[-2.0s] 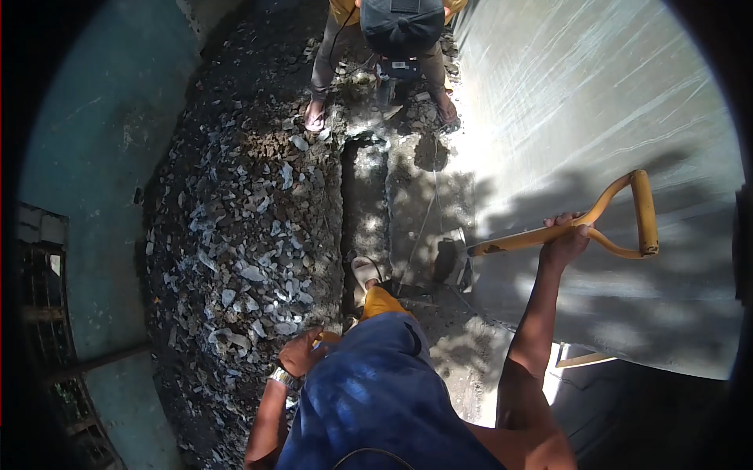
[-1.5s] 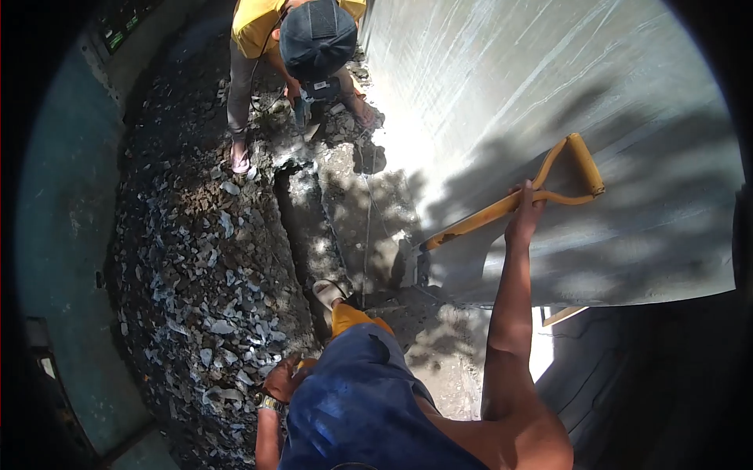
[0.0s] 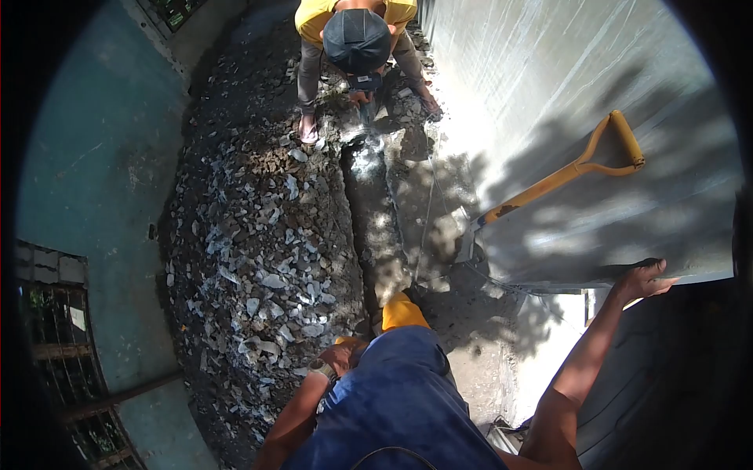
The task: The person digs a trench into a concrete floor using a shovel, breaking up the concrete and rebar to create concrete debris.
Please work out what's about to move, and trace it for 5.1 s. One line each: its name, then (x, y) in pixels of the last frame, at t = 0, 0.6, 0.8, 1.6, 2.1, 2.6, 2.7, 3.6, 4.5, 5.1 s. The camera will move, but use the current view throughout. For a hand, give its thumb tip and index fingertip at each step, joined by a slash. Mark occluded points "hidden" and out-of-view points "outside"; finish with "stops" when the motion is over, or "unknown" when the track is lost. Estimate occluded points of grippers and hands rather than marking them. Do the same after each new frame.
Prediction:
long steel rebar digging bar: hidden outside outside outside outside outside (515, 458) (232, 231) (311, 338) (325, 361)
left hand: (357, 360)/(352, 348) (379, 355)/(383, 337) (397, 370)/(401, 351) (431, 414)/(438, 400) (405, 409)/(416, 396) (460, 447)/(490, 417) (463, 436)/(494, 413) (149, 378)/(117, 301) outside outside
right hand: (663, 257)/(674, 274) (659, 258)/(677, 275) (653, 267)/(670, 273) outside outside outside outside (203, 271)/(234, 250) (334, 339)/(323, 336) (338, 344)/(335, 342)

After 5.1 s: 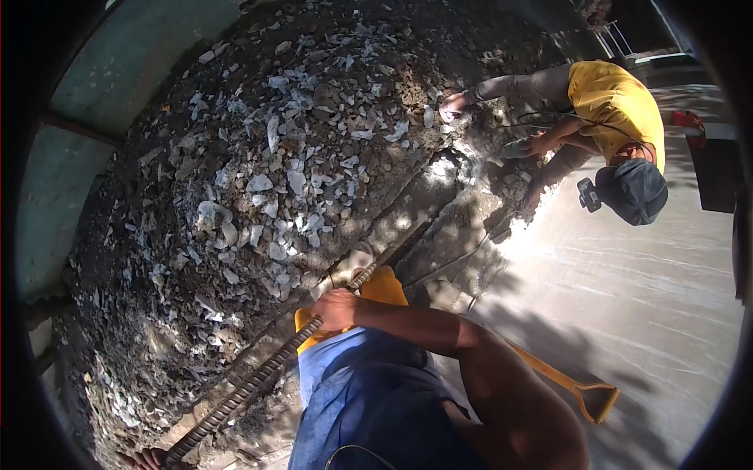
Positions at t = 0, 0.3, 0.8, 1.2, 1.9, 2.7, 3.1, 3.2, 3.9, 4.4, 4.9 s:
long steel rebar digging bar: (304, 335) (323, 306) (421, 203) (382, 240) (371, 271) (375, 237) (394, 214) (397, 198) (374, 262) (386, 240) (369, 266)
left hand: outside/(118, 457) (128, 467)/outside (320, 252)/(314, 231) (239, 363)/(218, 344) (196, 435)/(216, 444) (194, 373)/(209, 375) (279, 306)/(277, 307) (298, 254)/(296, 250) (222, 407)/(242, 412) (277, 330)/(285, 336) (244, 386)/(244, 381)
right hand: (327, 329)/(321, 319) (337, 301)/(333, 291) (432, 202)/(429, 195) (393, 242)/(388, 232) (379, 270)/(374, 267) (383, 247)/(372, 238) (406, 217)/(400, 212) (413, 204)/(407, 199) (385, 258)/(377, 256) (402, 232)/(396, 227) (380, 270)/(373, 266)

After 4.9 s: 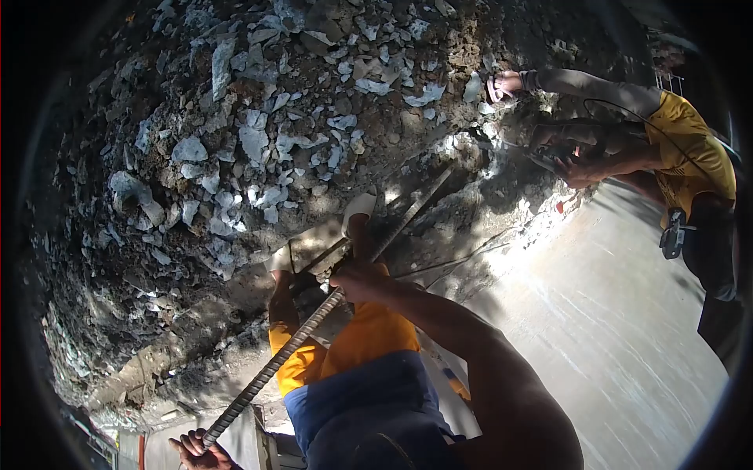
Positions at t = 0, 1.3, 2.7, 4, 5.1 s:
long steel rebar digging bar: (332, 302) (381, 252) (318, 313) (329, 243) (476, 125)
left hand: (177, 445)/(177, 440) (247, 392)/(247, 393) (197, 453)/(187, 441) (181, 368)/(175, 365) unknown
right hand: (346, 293)/(339, 285) (408, 211)/(398, 204) (329, 302)/(324, 297) (369, 214)/(365, 204) (450, 139)/(474, 116)

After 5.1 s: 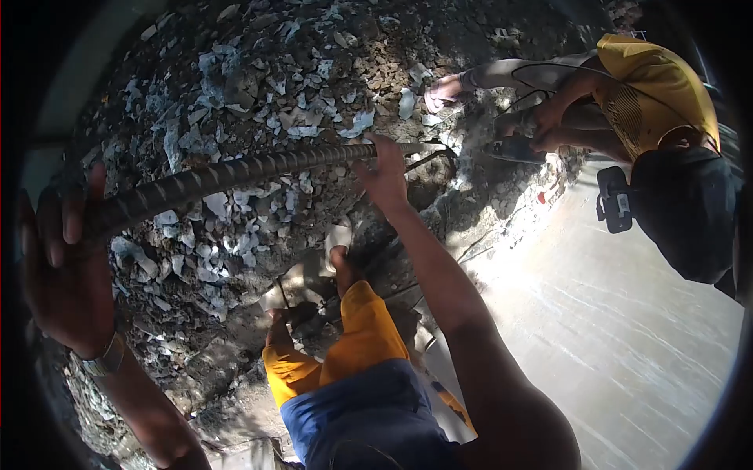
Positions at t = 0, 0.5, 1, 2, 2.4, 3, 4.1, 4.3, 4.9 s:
long steel rebar digging bar: (300, 159) (307, 242) (261, 316) (403, 199) (327, 280) (305, 305) (495, 381) (506, 411) (503, 444)
right hand: (357, 164)/(369, 137) (344, 215)/(344, 203) (280, 316)/(272, 303) (410, 202)/(407, 190) (351, 263)/(341, 254) (322, 298)/(319, 287) (453, 290)/(494, 272) (483, 333)/(505, 320) (495, 388)/(502, 388)

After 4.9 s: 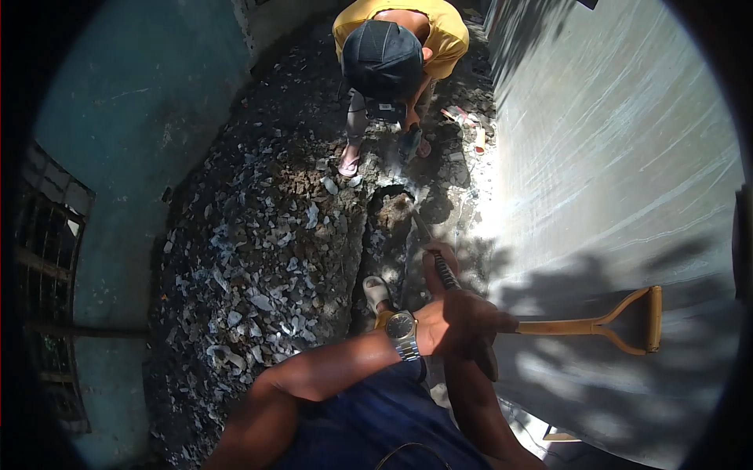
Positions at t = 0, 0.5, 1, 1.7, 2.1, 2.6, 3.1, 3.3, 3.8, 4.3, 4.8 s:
long steel rebar digging bar: (448, 277) (277, 369) (313, 339) (319, 302) (317, 340) (329, 300) (315, 319) (328, 341) (318, 290) (320, 331) (320, 292)
left hand: (489, 344)/(513, 323) (234, 419)/(231, 414) (256, 444)/(253, 439) (250, 394)/(248, 395) (238, 448)/(240, 448) (268, 387)/(267, 388) (245, 414)/(242, 414) (254, 452)/(255, 452) (252, 373)/(252, 374) (244, 440)/(242, 434) (260, 373)/(260, 369)
right hand: (428, 254)/(431, 249) (296, 365)/(284, 352) (340, 332)/(334, 328) (338, 300)/(333, 295) (330, 337)/(327, 334) (350, 291)/(344, 289) (335, 316)/(330, 314) (341, 337)/(336, 335) (344, 281)/(342, 278) (336, 326)/(331, 326) (344, 277)/(342, 274)

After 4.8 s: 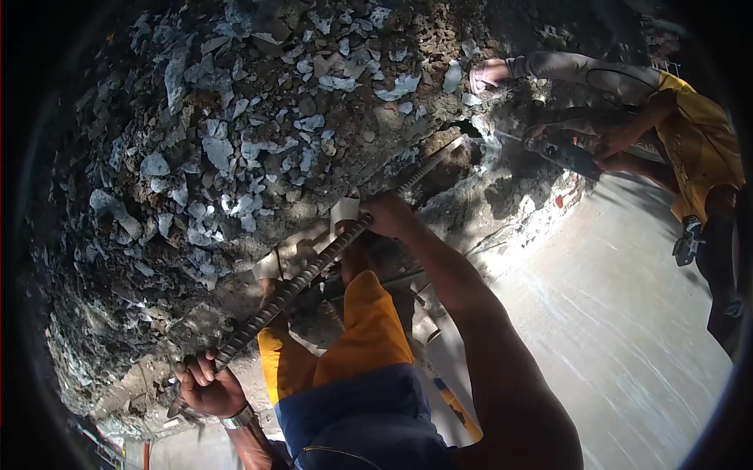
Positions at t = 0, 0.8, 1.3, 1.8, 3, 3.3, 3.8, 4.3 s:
long steel rebar digging bar: (335, 248) (293, 328) (322, 239) (267, 314) (283, 332) (346, 256) (339, 318) outside
left hand: (181, 374)/(182, 369) (171, 449)/(162, 436) (183, 347)/(179, 332) (134, 417)/(140, 421) (148, 458)/(156, 462) (184, 393)/(177, 385) unknown
right hand: (366, 216)/(366, 208) (307, 317)/(302, 312) (348, 222)/(344, 212) (289, 302)/(290, 295) (303, 316)/(300, 308) (382, 223)/(378, 214) (361, 256)/(357, 245) (312, 359)/(306, 352)

